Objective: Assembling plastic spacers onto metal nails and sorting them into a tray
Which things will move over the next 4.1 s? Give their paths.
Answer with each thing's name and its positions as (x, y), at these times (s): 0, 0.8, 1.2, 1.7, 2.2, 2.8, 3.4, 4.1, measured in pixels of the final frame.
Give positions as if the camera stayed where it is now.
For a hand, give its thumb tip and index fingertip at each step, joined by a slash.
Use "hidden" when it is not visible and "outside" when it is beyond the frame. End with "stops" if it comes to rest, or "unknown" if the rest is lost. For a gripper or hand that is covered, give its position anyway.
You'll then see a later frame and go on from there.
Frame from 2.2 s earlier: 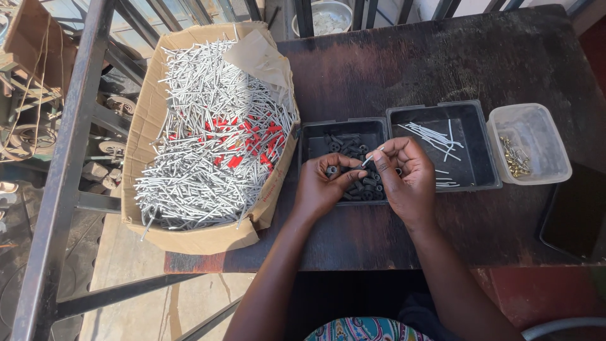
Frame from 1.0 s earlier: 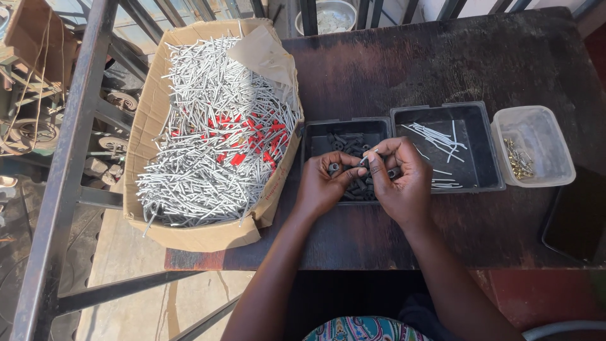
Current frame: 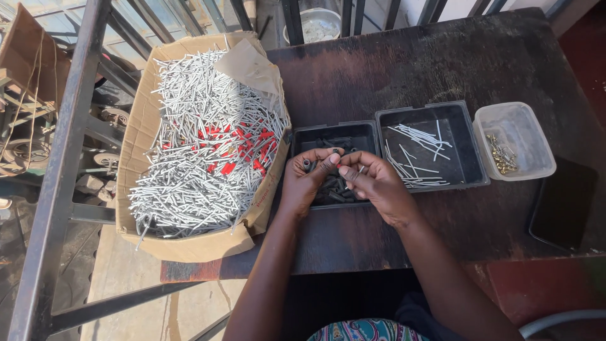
white metal nail: hidden (429, 158) (385, 149) (323, 122) (341, 137) (361, 153) (364, 153) (369, 153)
black plastic spacer: (308, 165) (316, 167) (320, 164) (307, 159) (310, 165) (308, 173) (321, 160) (311, 160)
black plastic spacer: (363, 170) hidden hidden hidden (338, 155) (369, 150) (357, 152) (341, 152)
small red plastic insert: (337, 163) (404, 143) (353, 138) hidden hidden hidden hidden hidden
left hand: (341, 154)/(341, 150) (344, 157)/(341, 144) (340, 154)/(345, 148) (301, 142)/(319, 132) (304, 144)/(324, 133) (305, 136)/(311, 157) (345, 154)/(346, 156) (336, 150)/(336, 148)
right hand: (341, 171)/(339, 165) (403, 150)/(402, 150) (355, 145)/(357, 141) (330, 116)/(324, 101) (313, 156)/(314, 150) (372, 158)/(362, 137) (356, 153)/(343, 139) (363, 152)/(364, 134)

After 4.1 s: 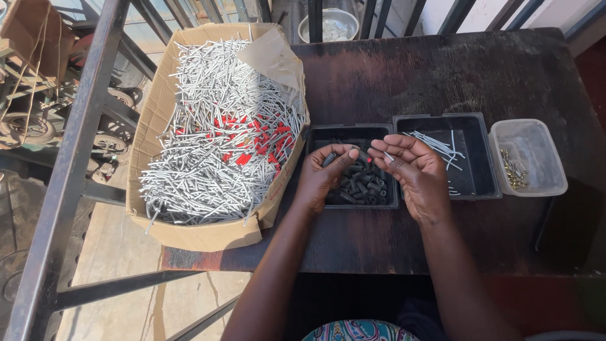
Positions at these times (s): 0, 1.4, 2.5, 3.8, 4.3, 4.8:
white metal nail: (389, 157) hidden (387, 149) hidden hidden (358, 161)
black plastic spacer: (329, 159) hidden (365, 161) hidden hidden hidden
left hand: (357, 152)/(356, 150) (329, 139)/(342, 151) (371, 168)/(368, 155) (352, 172)/(349, 161) (341, 159)/(344, 175) (307, 141)/(342, 134)
right hand: (385, 156)/(386, 139) (325, 130)/(318, 113) (395, 137)/(391, 130) (362, 201)/(359, 193) (256, 143)/(258, 138) (340, 174)/(339, 165)

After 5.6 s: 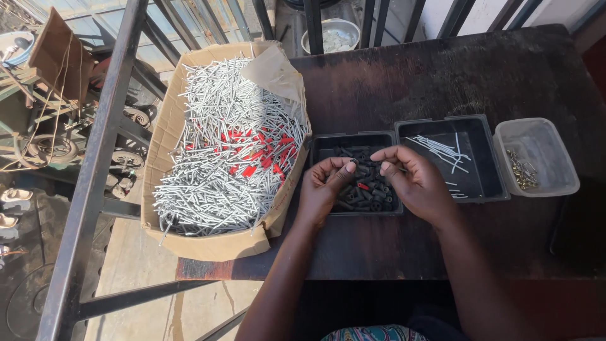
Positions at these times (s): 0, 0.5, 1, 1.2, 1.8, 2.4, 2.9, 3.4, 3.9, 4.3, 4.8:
white metal nail: hidden hidden hidden hidden hidden (378, 164) (374, 164) (369, 165) (367, 171) (363, 165) (384, 173)
small red plastic insert: (364, 187) (313, 166) (250, 140) hidden hidden hidden hidden hidden hidden hidden hidden
left hand: (356, 166)/(355, 164) (355, 166)/(354, 164) (350, 159)/(342, 167) (318, 153)/(329, 146) (315, 150)/(334, 130) (339, 165)/(346, 141) (364, 166)/(360, 157) (371, 172)/(363, 165) (369, 175)/(363, 167) (367, 171)/(362, 168) (340, 154)/(340, 150)
right hand: (384, 163)/(373, 157) (362, 184)/(363, 179) (260, 145)/(256, 135) (258, 147)/(248, 137) (362, 191)/(356, 173) (353, 167)/(353, 159) (393, 156)/(374, 151) (379, 157)/(373, 154) (369, 163)/(369, 159) (370, 155)/(366, 151) (365, 180)/(363, 177)

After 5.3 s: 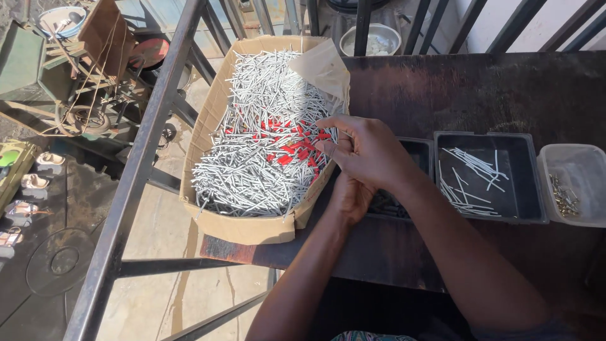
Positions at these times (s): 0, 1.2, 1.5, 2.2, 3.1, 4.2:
white metal nail: hidden (417, 166) (408, 169) hidden (424, 184) hidden
black plastic spacer: hidden (396, 171) (398, 175) hidden (375, 153) hidden
small red plastic insert: hidden hidden hidden hidden (399, 179) (449, 159)
left hand: (363, 144)/(377, 138) (397, 176)/(396, 165) (400, 178)/(396, 168) (401, 179)/(397, 170) (379, 157)/(375, 150) (385, 192)/(381, 170)
right hand: (326, 145)/(318, 129) (419, 152)/(416, 150) (412, 157)/(411, 158) (400, 159)/(396, 162) (404, 185)/(401, 185) (446, 165)/(445, 163)

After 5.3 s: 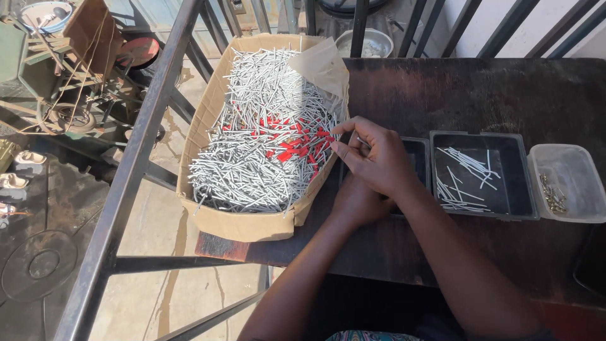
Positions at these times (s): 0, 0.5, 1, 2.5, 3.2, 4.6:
left hand: (399, 189)/(392, 180) (402, 193)/(386, 190) (408, 185)/(405, 164) (267, 112)/(260, 95) (284, 119)/(267, 95) (291, 119)/(290, 105)
right hand: (336, 141)/(335, 130) (375, 156)/(365, 140) (446, 150)/(443, 142) (291, 119)/(286, 93) (295, 115)/(300, 99) (319, 101)/(310, 101)

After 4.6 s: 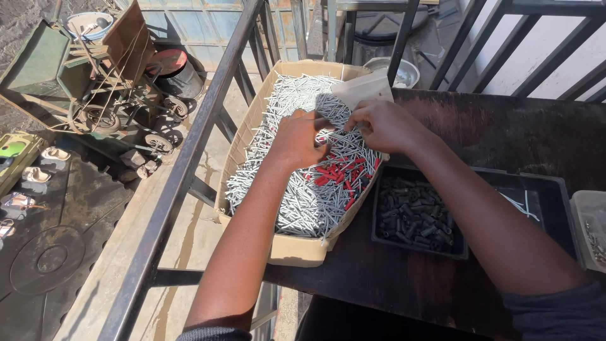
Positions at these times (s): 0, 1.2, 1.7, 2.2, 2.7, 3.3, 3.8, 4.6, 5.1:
left hand: (331, 146)/(330, 131) (338, 146)/(326, 135) (302, 145)/(303, 139) (335, 153)/(341, 133) (333, 152)/(327, 144) (334, 155)/(321, 147) (319, 148)/(318, 144) (321, 138)/(327, 131) (323, 142)/(326, 137)
right hand: (361, 130)/(351, 130) (355, 120)/(357, 115) (506, 157)/(508, 157) outside (405, 137)/(393, 131) (349, 138)/(348, 139) (343, 145)/(345, 143) (348, 128)/(351, 127) (348, 137)/(340, 131)

